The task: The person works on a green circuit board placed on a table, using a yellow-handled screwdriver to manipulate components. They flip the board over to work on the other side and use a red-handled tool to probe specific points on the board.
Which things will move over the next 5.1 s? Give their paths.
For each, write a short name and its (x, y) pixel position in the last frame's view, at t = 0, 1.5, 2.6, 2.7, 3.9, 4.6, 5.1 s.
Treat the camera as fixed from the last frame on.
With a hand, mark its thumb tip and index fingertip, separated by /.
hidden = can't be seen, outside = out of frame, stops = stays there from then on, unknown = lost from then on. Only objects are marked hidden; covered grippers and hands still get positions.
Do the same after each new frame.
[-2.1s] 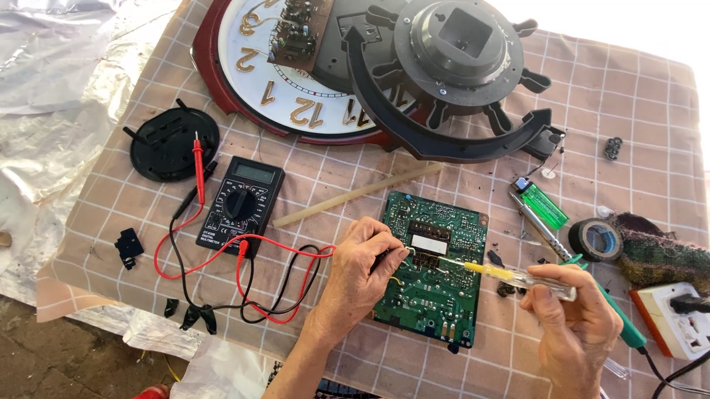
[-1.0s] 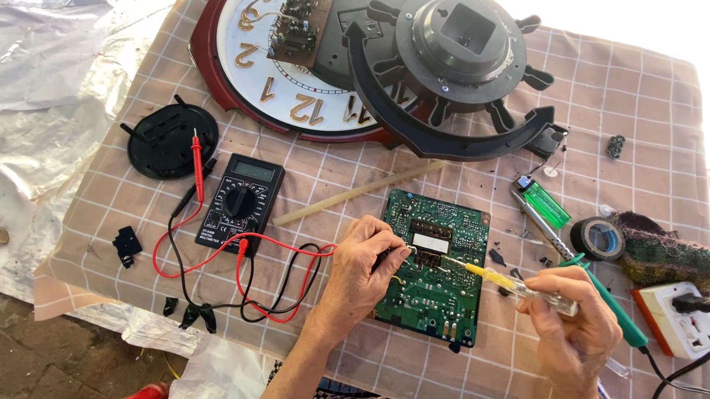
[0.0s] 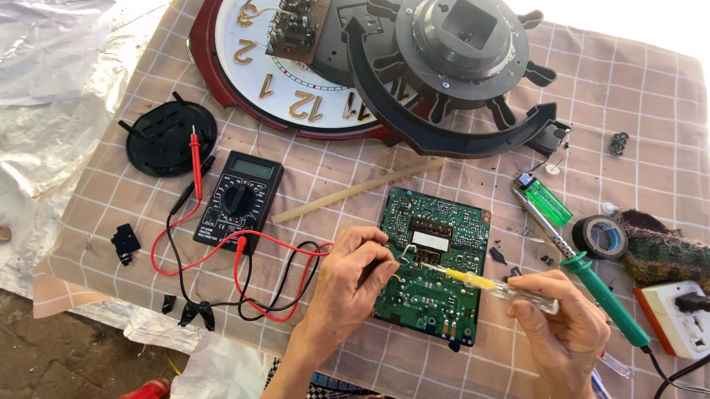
yellow-handled screwdriver: (486, 285) (459, 298) (421, 335) (427, 330) (515, 277) stops
red and clear screwdriver: (609, 360) (609, 360) (609, 360) (609, 360) (609, 360) (549, 338) (486, 288)
left hand: (396, 265)/(392, 264) (393, 282)/(390, 281) (405, 287)/(395, 291) (406, 277)/(396, 283) (399, 251)/(403, 254) (393, 249)/(399, 254) (393, 249)/(400, 257)
right hand: (513, 302)/(520, 280) (480, 317)/(487, 303) (434, 372)/(450, 361) (446, 368)/(459, 355) (612, 373)/(616, 349) (583, 363)/(582, 340) (514, 300)/(509, 286)

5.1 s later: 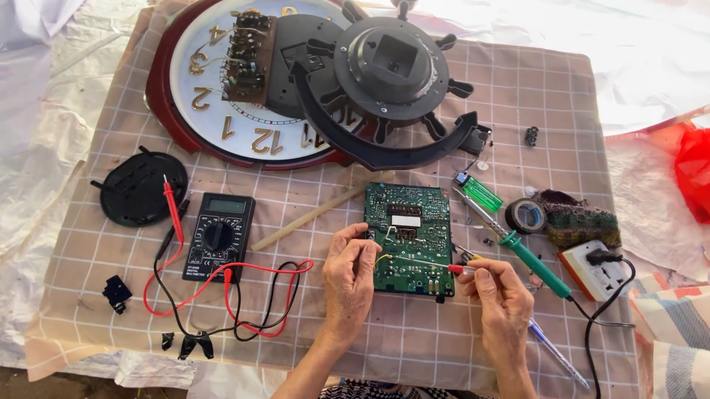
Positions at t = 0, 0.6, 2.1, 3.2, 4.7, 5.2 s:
red and clear screwdriver: (454, 268) (449, 228) (448, 249) stops
left hand: (374, 247)/(381, 253) (376, 245)/(380, 248) (385, 245)/(387, 249) stops
right hand: (477, 274)/(471, 264) (466, 216)/(454, 221) (461, 248)/(459, 245) (455, 252)/(458, 245) (456, 261)/(451, 256) (448, 254)/(447, 252)

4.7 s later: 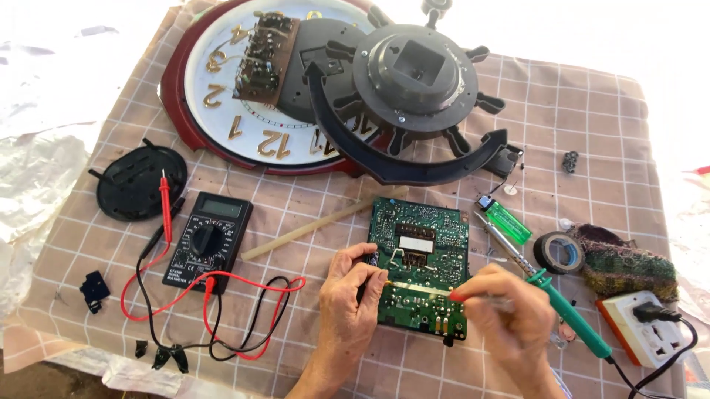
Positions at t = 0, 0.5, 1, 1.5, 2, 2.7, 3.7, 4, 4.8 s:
red and clear screwdriver: (456, 296) (453, 292) (468, 273) (459, 275) (455, 272) (488, 265) (468, 260) (468, 260) (461, 270)
left hand: (386, 276)/(384, 280) (387, 274)/(385, 280) (385, 270)/(390, 256) (388, 270)/(392, 258) (384, 272)/(390, 259) (388, 271)/(393, 261) (396, 249)/(390, 253) stops
right hand: (463, 304)/(458, 296) (455, 295)/(455, 291) (480, 276)/(475, 271) (466, 279)/(465, 275) (462, 275)/(470, 267) (517, 265)/(506, 259) (493, 263)/(483, 254) (491, 264)/(484, 252) (473, 277)/(476, 265)

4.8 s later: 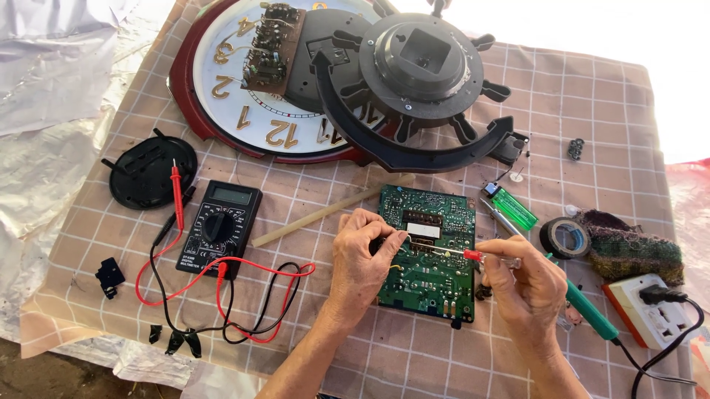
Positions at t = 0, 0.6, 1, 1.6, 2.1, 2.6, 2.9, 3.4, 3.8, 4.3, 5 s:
red and clear screwdriver: (470, 255) (472, 257) (470, 258) (435, 296) (466, 269) (460, 271) (452, 283) (457, 271) (473, 271) (484, 280) (528, 245)
left hand: (404, 236)/(398, 240) (403, 235)/(396, 241) (403, 236)/(397, 240) (402, 236)/(396, 242) (402, 236)/(396, 242) (401, 237)/(396, 242) (401, 236)/(396, 242) (400, 235)/(396, 241) (434, 255)/(431, 237) (453, 273)/(447, 269) (401, 283)/(404, 268)
right hand: (483, 261)/(485, 249) (489, 261)/(486, 254) (484, 261)/(484, 257) (440, 319)/(433, 317) (480, 280)/(479, 275) (473, 276)/(470, 275) (444, 296)/(465, 287) (460, 277)/(472, 276) (479, 274)/(496, 276) (494, 285)/(503, 279) (560, 245)/(545, 239)

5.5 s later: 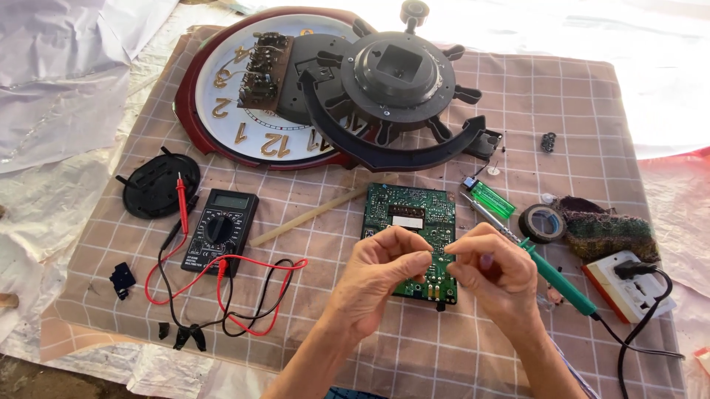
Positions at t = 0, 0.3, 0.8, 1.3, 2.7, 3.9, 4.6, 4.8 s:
red and clear screwdriver: (484, 259) (496, 264) (477, 258) (472, 256) (437, 275) (480, 240) (480, 240) (471, 260)
left hand: (427, 261)/(424, 251) (404, 249)/(402, 236) (350, 235)/(351, 230) (348, 234)/(350, 230) (348, 237)/(349, 229) (353, 238)/(351, 233) (345, 231)/(352, 230) (396, 247)/(393, 231)
right hand: (444, 274)/(449, 253) (505, 245)/(472, 241) (484, 252)/(474, 244) (457, 260)/(450, 255) (428, 289)/(438, 273) (473, 243)/(483, 242) (468, 244)/(478, 243) (455, 279)/(463, 265)

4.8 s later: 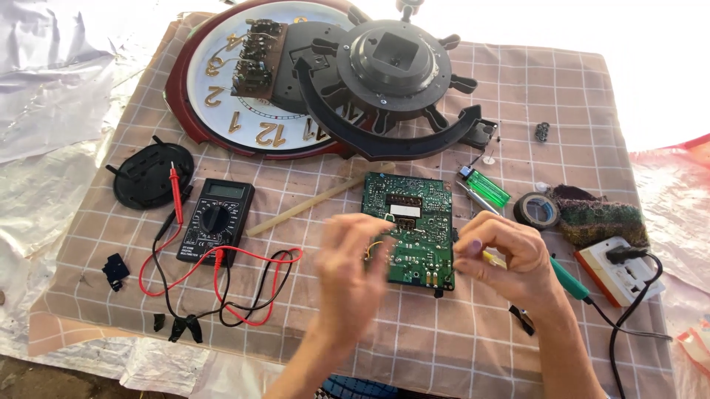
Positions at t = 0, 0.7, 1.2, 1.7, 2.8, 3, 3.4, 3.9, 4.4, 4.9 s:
red and clear screwdriver: (467, 252) (462, 267) (467, 264) (465, 263) (480, 252) (507, 245) (475, 241) (469, 241) (469, 240) (461, 248)
left hand: (393, 238)/(391, 222) (476, 281)/(474, 264) (466, 278)/(462, 264) (477, 282)/(467, 255) (436, 264)/(444, 245) (400, 255)/(402, 238) (365, 255)/(362, 229) (364, 254)/(362, 228) (363, 253)/(363, 230) (357, 251)/(361, 229)
right hand: (451, 271)/(460, 257) (455, 279)/(467, 270) (474, 277)/(458, 241) (468, 269)/(471, 257) (485, 250)/(492, 235) (522, 239)/(531, 223) (497, 237)/(497, 213) (487, 235)/(488, 214) (486, 235)/(486, 213) (472, 244)/(476, 233)

